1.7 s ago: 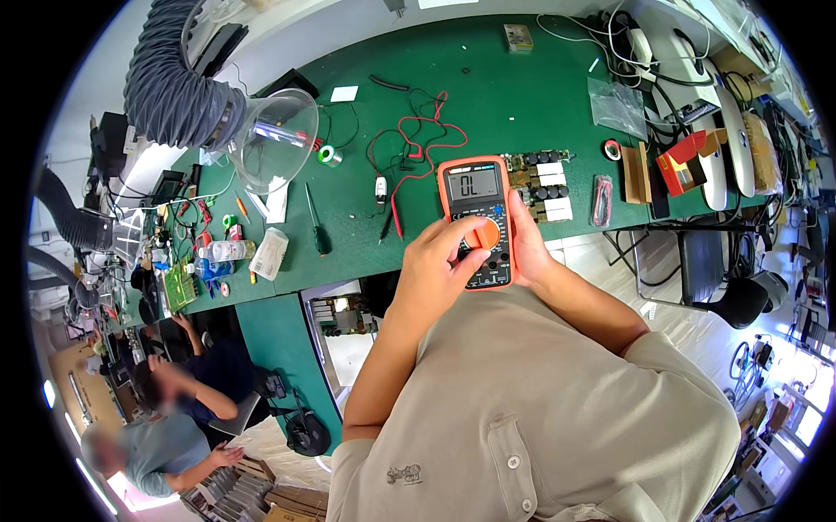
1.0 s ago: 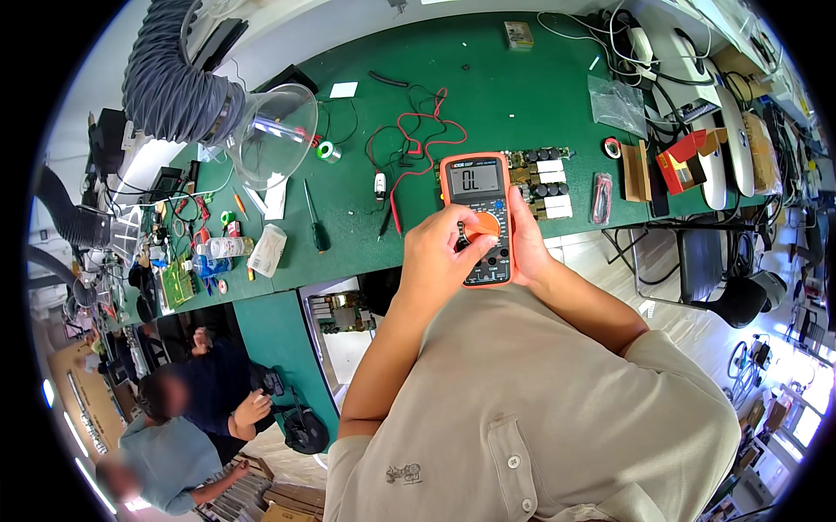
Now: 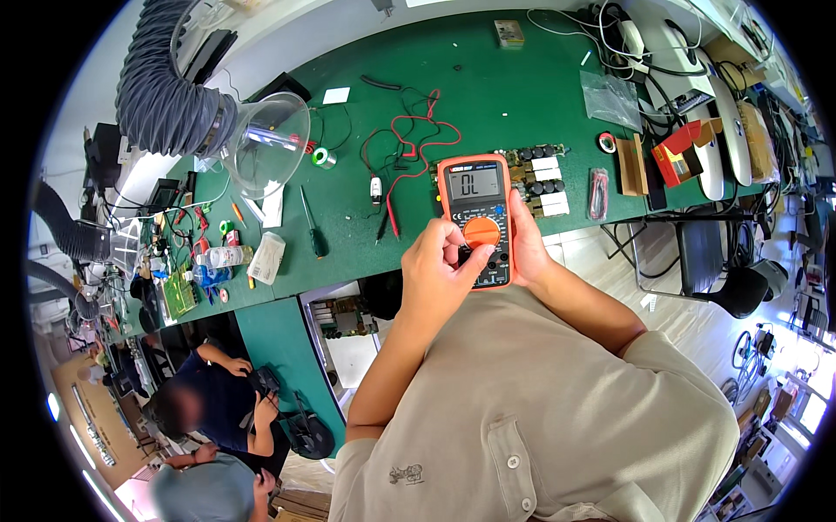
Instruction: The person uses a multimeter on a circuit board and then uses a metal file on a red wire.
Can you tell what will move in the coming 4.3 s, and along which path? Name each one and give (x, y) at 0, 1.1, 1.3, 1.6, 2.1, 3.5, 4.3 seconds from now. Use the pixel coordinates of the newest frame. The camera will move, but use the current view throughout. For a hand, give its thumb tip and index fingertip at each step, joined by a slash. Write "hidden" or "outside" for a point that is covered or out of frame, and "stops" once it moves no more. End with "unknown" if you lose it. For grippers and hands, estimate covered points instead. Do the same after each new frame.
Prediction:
orange digital multimeter: (477, 221) (450, 227) (453, 229) (463, 224) (525, 216) (450, 95) (440, 84)
loose red and black test leads: (410, 153) (410, 153) (410, 153) (410, 153) (410, 157) (341, 216) (303, 256)
left hand: (487, 247)/(455, 244) (465, 247)/(451, 256) (464, 251)/(447, 258) (475, 247)/(460, 253) (402, 228)/(388, 227) (281, 329)/(293, 325) (261, 391)/(267, 382)
right hand: (515, 188)/(464, 191) (486, 198)/(443, 209) (485, 198)/(444, 212) (495, 191)/(453, 206) (551, 193)/(512, 203) (469, 65)/(423, 78) (445, 66)/(428, 76)

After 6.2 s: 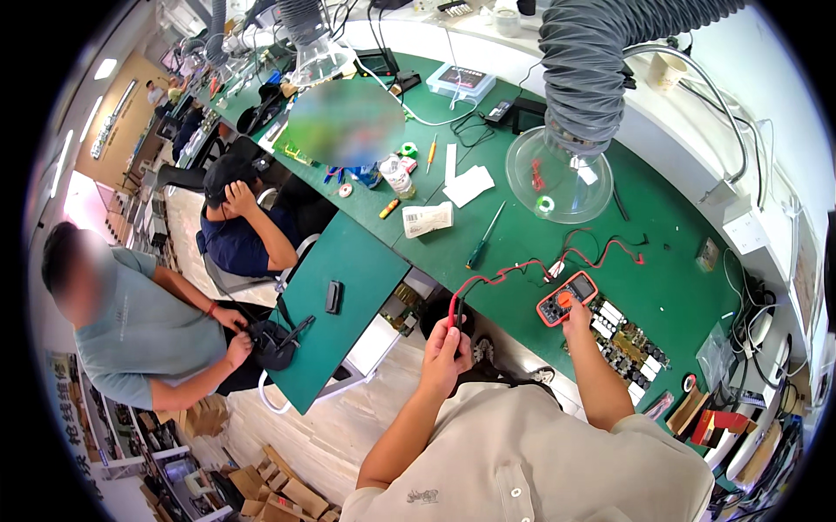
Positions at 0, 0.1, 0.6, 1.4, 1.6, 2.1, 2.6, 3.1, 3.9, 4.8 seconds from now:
loose red and black test leads: (529, 265) (537, 262) (534, 347) (575, 337) (571, 334) (571, 351) (560, 342) (571, 332) (551, 337) (586, 366)
tied bundle of red and black test leads: (537, 174) (537, 174) (537, 174) (537, 174) (537, 174) (537, 174) (537, 174) (537, 174) (494, 196) (564, 373)
left hand: (454, 329)/(464, 320) (456, 321)/(466, 319) (527, 356)/(527, 349) (572, 318)/(575, 299) (566, 315)/(572, 300) (500, 367)/(500, 366) (488, 359)/(492, 355) (515, 198)/(517, 189) (487, 205)/(483, 206) (530, 364)/(534, 348)
right hand: (572, 295)/(571, 293) (573, 302)/(573, 298) (531, 362)/(527, 342) (578, 350)/(551, 351) (569, 349)/(548, 352) (539, 379)/(540, 382) (520, 369)/(521, 368) (518, 376)/(532, 378) (546, 367)/(538, 377) (565, 365)/(549, 355)

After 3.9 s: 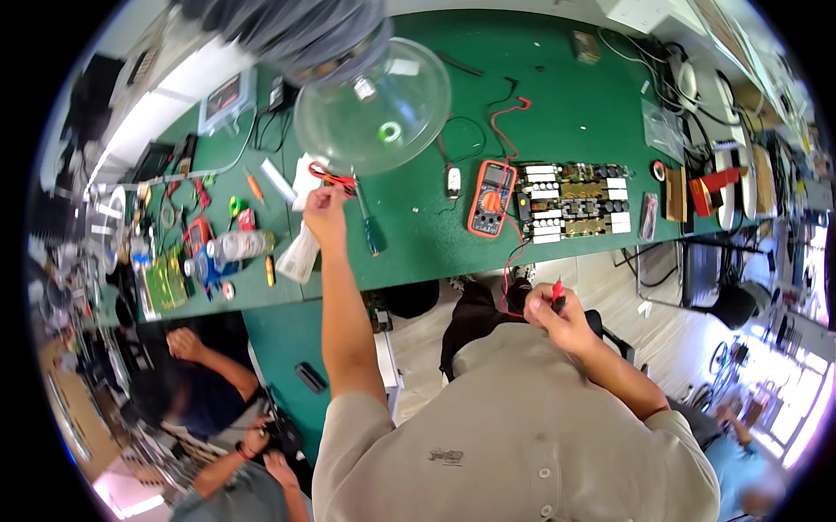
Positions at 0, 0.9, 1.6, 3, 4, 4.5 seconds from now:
loose red and black test leads: (509, 268) (573, 285) (585, 268) (585, 255) (537, 280) (547, 267)
tied bundle of red and black test leads: (333, 179) (553, 332) (578, 321) (554, 311) (370, 253) (339, 202)
left hand: (338, 187)/(336, 191) (516, 334)/(505, 316) (550, 315)/(545, 296) (543, 308)/(540, 290) (380, 260)/(374, 256) (341, 213)/(323, 204)
right hand: (530, 301)/(531, 315) (551, 307)/(526, 308) (566, 310)/(554, 306) (572, 288)/(558, 288) (523, 323)/(530, 324) (538, 318)/(538, 324)

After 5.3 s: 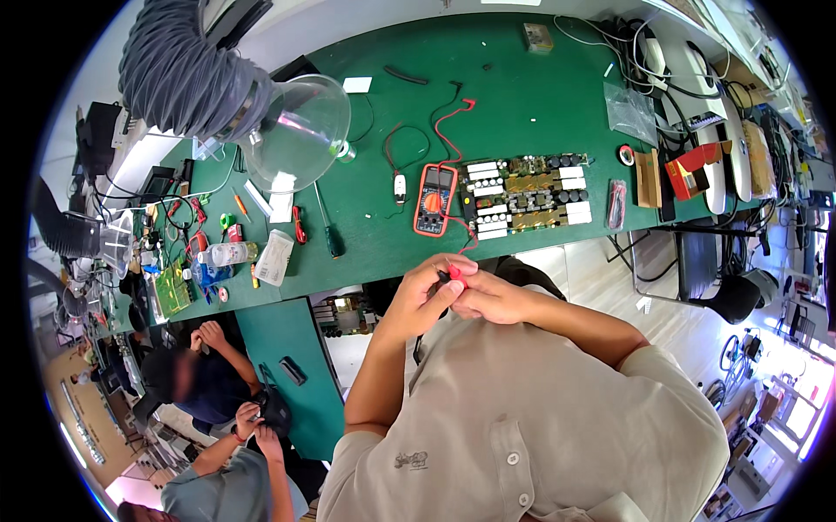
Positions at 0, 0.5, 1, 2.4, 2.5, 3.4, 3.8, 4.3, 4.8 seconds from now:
loose red and black test leads: (465, 248) (529, 227) (502, 188) (410, 467) (395, 461) (366, 484) outside outside outside
left hand: (460, 281)/(468, 271) (508, 368)/(504, 323) (251, 452)/(255, 441) (382, 486)/(377, 467) (380, 469)/(371, 448) outside/(429, 515) outside outside outside
right hand: (453, 299)/(447, 301) (474, 144)/(474, 150) (582, 82)/(582, 93) (417, 443)/(424, 440) (405, 455)/(413, 453) (303, 446)/(318, 451) (379, 519)/(384, 517) outside outside

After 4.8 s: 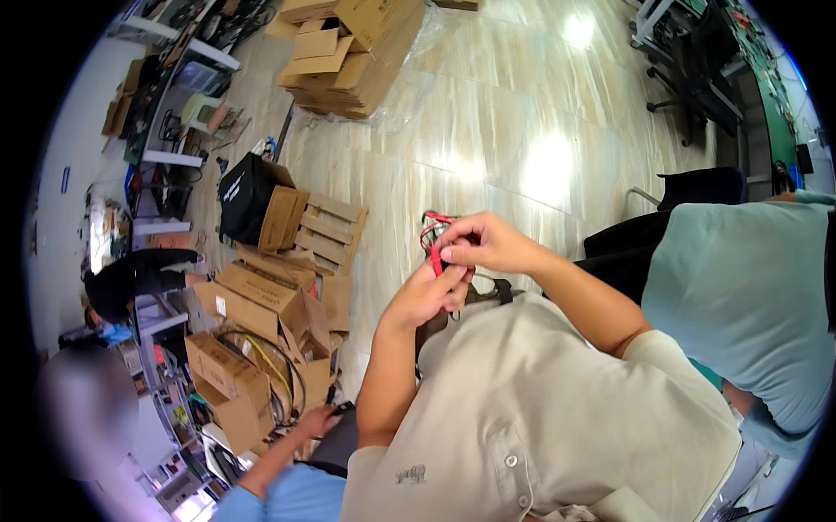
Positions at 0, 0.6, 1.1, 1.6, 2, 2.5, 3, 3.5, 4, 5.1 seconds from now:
loose red and black test leads: (435, 238) (465, 14) outside outside outside outside hidden hidden hidden hidden
left hand: (462, 257)/(468, 274) (460, 36)/(455, 44) outside outside outside outside unknown
right hand: (448, 253)/(442, 253) (474, 4)/(460, 16) outside outside outside outside unknown

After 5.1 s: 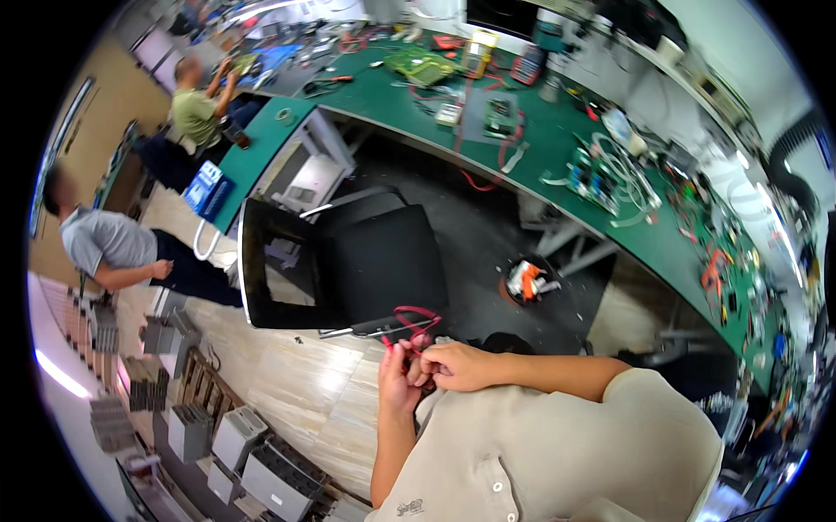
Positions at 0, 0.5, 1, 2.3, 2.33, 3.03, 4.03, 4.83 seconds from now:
loose red and black test leads: (413, 329) (354, 265) (372, 243) (356, 261) (356, 263) (487, 278) (629, 463) outside
metal file with orange and black handle: (329, 81) (329, 81) (329, 81) (327, 83) (331, 89) (536, 275) (640, 505) outside
left hand: (395, 345)/(407, 345) (360, 277)/(371, 274) (378, 247)/(391, 245) (366, 270)/(375, 272) (366, 276)/(375, 278) (477, 308)/(477, 319) (656, 417)/(647, 427) unknown
right hand: (439, 373)/(435, 368) (389, 208)/(388, 217) (350, 86)/(347, 82) (333, 114)/(330, 116) (336, 122)/(336, 126) (500, 304)/(493, 314) (611, 486)/(608, 495) outside

